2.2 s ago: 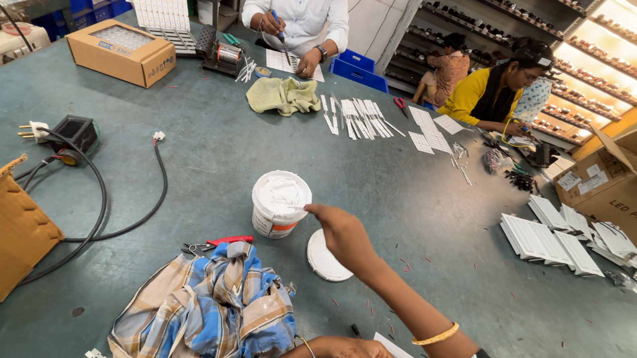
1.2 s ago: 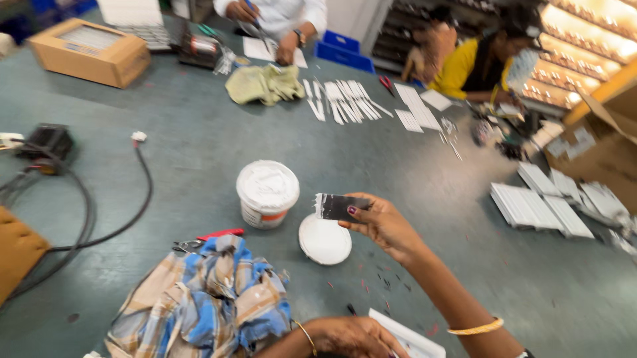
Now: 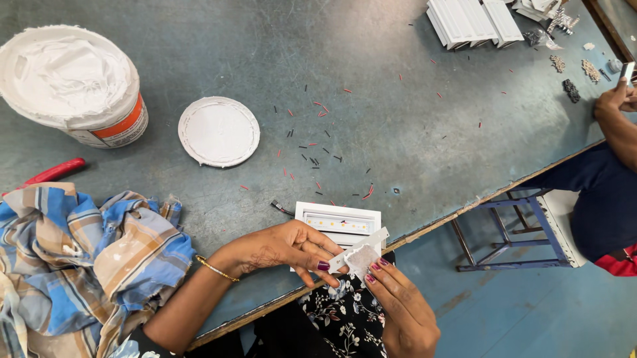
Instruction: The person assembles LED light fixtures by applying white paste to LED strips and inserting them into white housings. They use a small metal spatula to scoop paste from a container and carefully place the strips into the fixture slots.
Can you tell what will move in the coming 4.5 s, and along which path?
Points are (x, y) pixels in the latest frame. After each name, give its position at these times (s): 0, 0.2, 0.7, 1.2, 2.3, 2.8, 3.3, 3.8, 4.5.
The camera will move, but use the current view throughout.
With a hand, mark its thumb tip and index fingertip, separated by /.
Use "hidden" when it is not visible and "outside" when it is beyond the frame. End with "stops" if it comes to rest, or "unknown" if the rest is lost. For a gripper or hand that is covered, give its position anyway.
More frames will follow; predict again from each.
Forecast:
small metal spatula: (363, 263) (359, 261) (357, 263) (352, 260) (353, 263) (378, 256) (384, 255) stops
left hand: (322, 265)/(343, 259) (319, 265)/(340, 258) (315, 264)/(337, 253) (315, 266)/(336, 256) (311, 272)/(333, 260) (317, 274)/(338, 261) (324, 276)/(343, 264) (329, 270)/(346, 257) (329, 277)/(348, 264)
right hand: (384, 291)/(372, 275) (379, 287)/(366, 273) (384, 293)/(368, 274) (379, 284)/(362, 268) (378, 288)/(362, 272) (405, 283)/(386, 266) (405, 285)/(391, 267) (409, 298)/(392, 270) (415, 279)/(398, 264)

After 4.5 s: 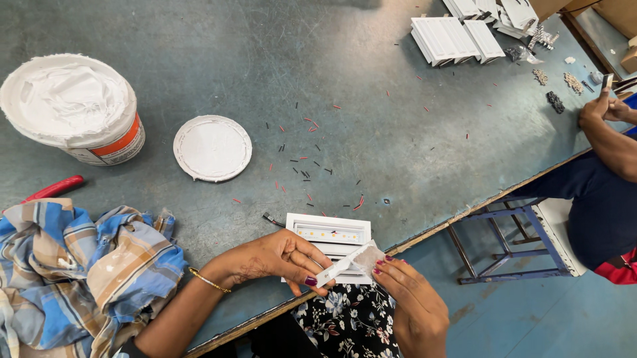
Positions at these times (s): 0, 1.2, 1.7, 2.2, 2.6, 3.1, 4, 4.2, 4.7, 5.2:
small metal spatula: (372, 262) (377, 264) (344, 276) (334, 279) (340, 289) (340, 285) (339, 280) (337, 281) (334, 277) (356, 263)
right hand: (399, 287)/(381, 271) (402, 289)/(386, 274) (373, 303)/(357, 287) (345, 310)/(339, 295) (360, 317)/(351, 298) (369, 306)/(353, 291) (374, 304)/(353, 287) (365, 305)/(348, 292) (358, 306)/(345, 290) (385, 295)/(367, 275)

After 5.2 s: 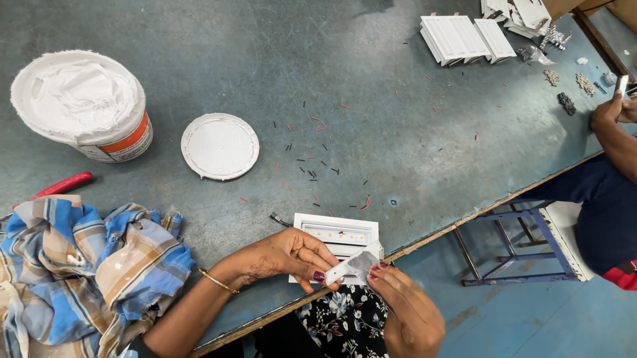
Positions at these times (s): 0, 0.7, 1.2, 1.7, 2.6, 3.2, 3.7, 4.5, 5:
small metal spatula: (366, 266) (371, 266) (383, 260) (388, 272) (346, 283) (347, 296) (358, 286) (353, 293) (372, 278)
right hand: (395, 299)/(378, 279) (399, 301)/(382, 279) (408, 294)/(395, 275) (412, 306)/(400, 285) (364, 313)/(355, 299) (354, 326)/(348, 313) (379, 322)/(364, 303) (366, 317)/(359, 300) (382, 302)/(377, 288)

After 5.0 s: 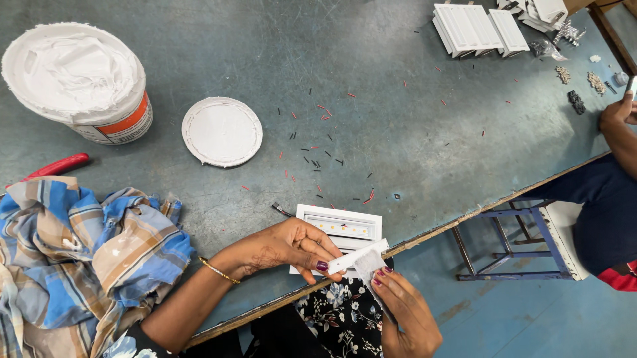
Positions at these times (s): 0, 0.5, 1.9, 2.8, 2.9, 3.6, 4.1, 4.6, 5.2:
small metal spatula: (372, 268) (385, 259) (271, 145) stops
white LED strip: (357, 257) (355, 254) (333, 268) (362, 275) (363, 275) (357, 283) (357, 286) (349, 283) (347, 280)
left hand: (320, 269)/(339, 256) (319, 268)/(337, 257) (293, 281)/(316, 270) (320, 278)/(337, 271) (322, 271)/(336, 267) (326, 282)/(337, 269) (323, 291)/(326, 278) (317, 289)/(315, 276) (311, 284)/(309, 276)
right hand: (384, 292)/(380, 278) (400, 284)/(394, 268) (304, 169)/(296, 159) (395, 286)/(402, 278) (393, 287)/(400, 283) (387, 304)/(388, 289) (385, 299)/(388, 283) (382, 291)/(380, 276) (377, 288)/(381, 278)

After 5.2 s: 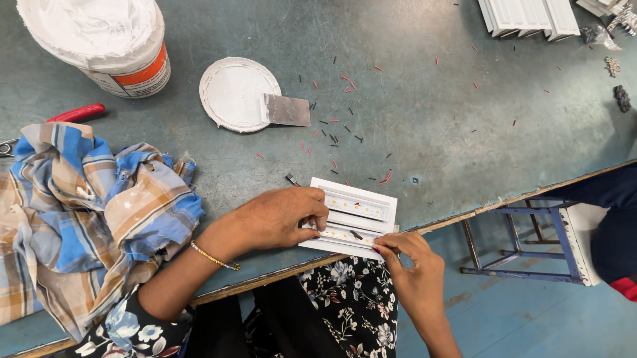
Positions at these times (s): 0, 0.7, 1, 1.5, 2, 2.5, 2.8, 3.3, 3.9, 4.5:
right hand: (377, 248)/(382, 239) (377, 251)/(390, 206) (374, 251)/(387, 205) (369, 249)/(379, 201) (369, 262)/(379, 202) (373, 261)/(383, 212) (374, 252)/(382, 220) (371, 249)/(379, 220) (370, 246)/(383, 215) (365, 244)/(381, 215)

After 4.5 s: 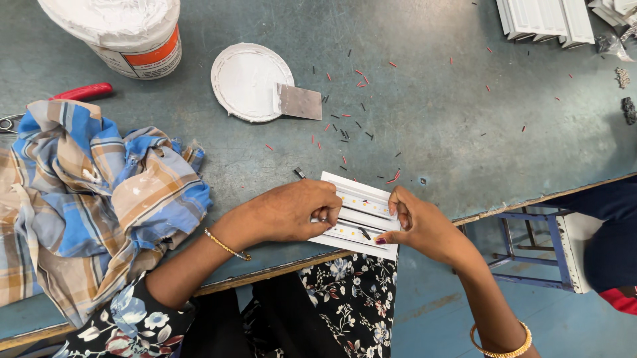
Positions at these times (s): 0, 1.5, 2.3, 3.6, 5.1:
white LED strip: (357, 235) (370, 244) (404, 279) (407, 275) (394, 278)
left hand: (326, 227)/(325, 225) (342, 246)/(352, 240) (379, 290)/(391, 280) (385, 293)/(403, 278) (375, 276)/(375, 272)
right hand: (378, 244)/(395, 215) (393, 252)/(408, 222) (418, 283)/(431, 253) (418, 278)/(431, 248) (409, 285)/(427, 257)

